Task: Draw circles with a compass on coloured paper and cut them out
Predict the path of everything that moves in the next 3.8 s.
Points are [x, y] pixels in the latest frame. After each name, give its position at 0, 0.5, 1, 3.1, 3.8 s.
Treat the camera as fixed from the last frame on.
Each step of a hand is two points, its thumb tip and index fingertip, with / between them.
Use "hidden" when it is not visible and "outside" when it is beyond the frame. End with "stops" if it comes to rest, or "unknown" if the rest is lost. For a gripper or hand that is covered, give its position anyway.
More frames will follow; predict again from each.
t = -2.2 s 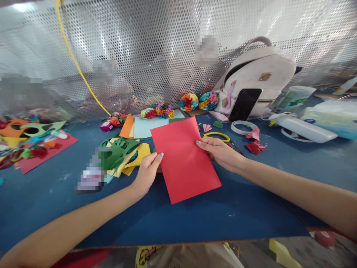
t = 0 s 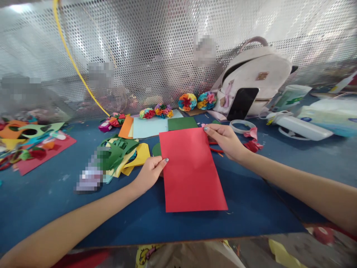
red paper sheets: [191, 168] [184, 160] [176, 152] [184, 161] [187, 167]
left hand: [174, 158]/[168, 171] [165, 152]/[159, 166] [158, 147]/[153, 160] [168, 154]/[166, 162] [172, 156]/[166, 167]
right hand: [202, 128]/[202, 136] [195, 140]/[206, 150] [191, 145]/[198, 154] [196, 140]/[192, 154] [198, 131]/[195, 141]

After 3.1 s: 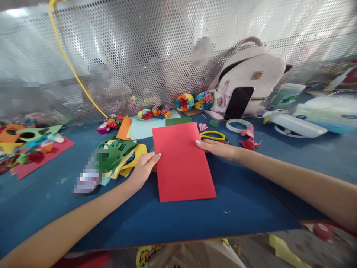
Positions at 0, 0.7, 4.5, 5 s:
red paper sheets: [181, 161] [184, 168] [189, 177] [190, 178]
right hand: [192, 140]/[189, 154] [195, 132]/[192, 141] [189, 141]/[192, 147] [189, 142]/[191, 148]

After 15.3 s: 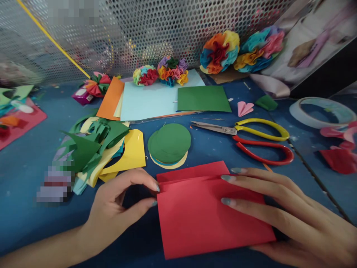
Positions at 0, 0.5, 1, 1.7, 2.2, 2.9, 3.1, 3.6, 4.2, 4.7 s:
red paper sheets: [209, 212] [209, 212] [209, 213] [205, 228] [195, 267] outside outside outside [199, 267] outside
left hand: [154, 194]/[157, 190] [155, 197]/[163, 189] [159, 200]/[169, 195] [161, 215]/[173, 223] [169, 243]/[169, 235] outside/[175, 266] outside outside [164, 257]/outside [161, 266]/outside
right hand: [248, 225]/[224, 198] [249, 224]/[230, 202] [248, 222]/[228, 203] [239, 265]/[220, 236] outside [186, 262]/[184, 265] [183, 266]/outside [182, 259]/[184, 262] [185, 248]/[187, 260] [181, 246]/[187, 255]

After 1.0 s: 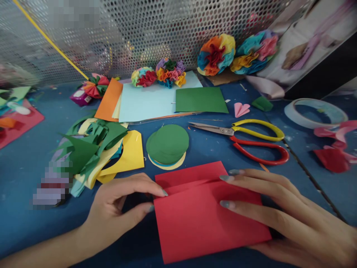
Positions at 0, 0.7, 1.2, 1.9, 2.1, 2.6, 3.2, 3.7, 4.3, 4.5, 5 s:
red paper sheets: [206, 214] [202, 228] [193, 267] outside outside outside [197, 267] outside outside [201, 262] [208, 243]
left hand: [157, 201]/[167, 196] [159, 216]/[171, 223] [167, 244]/[167, 236] outside/[173, 266] outside outside [162, 258]/outside [159, 267]/outside outside outside [149, 237]/outside
right hand: [245, 222]/[225, 203] [236, 264]/[217, 236] outside [184, 263]/[181, 265] [181, 266]/outside [180, 259]/[182, 263] [183, 249]/[184, 260] [179, 247]/[185, 256] [192, 243]/[201, 239] [220, 242]/[232, 239] [243, 198]/[250, 193]

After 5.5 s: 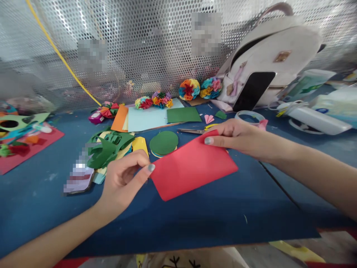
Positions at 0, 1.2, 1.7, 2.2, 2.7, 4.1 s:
red paper sheets: [193, 166] [203, 201] [203, 202] [203, 203] [203, 203] [200, 205]
left hand: [153, 164]/[146, 181] [161, 157]/[157, 166] stops
right hand: [201, 148]/[195, 152] [190, 193]/[171, 166] [203, 196]/[197, 163] [196, 181]/[198, 157] [194, 171]/[190, 147] [230, 222]/[214, 181]

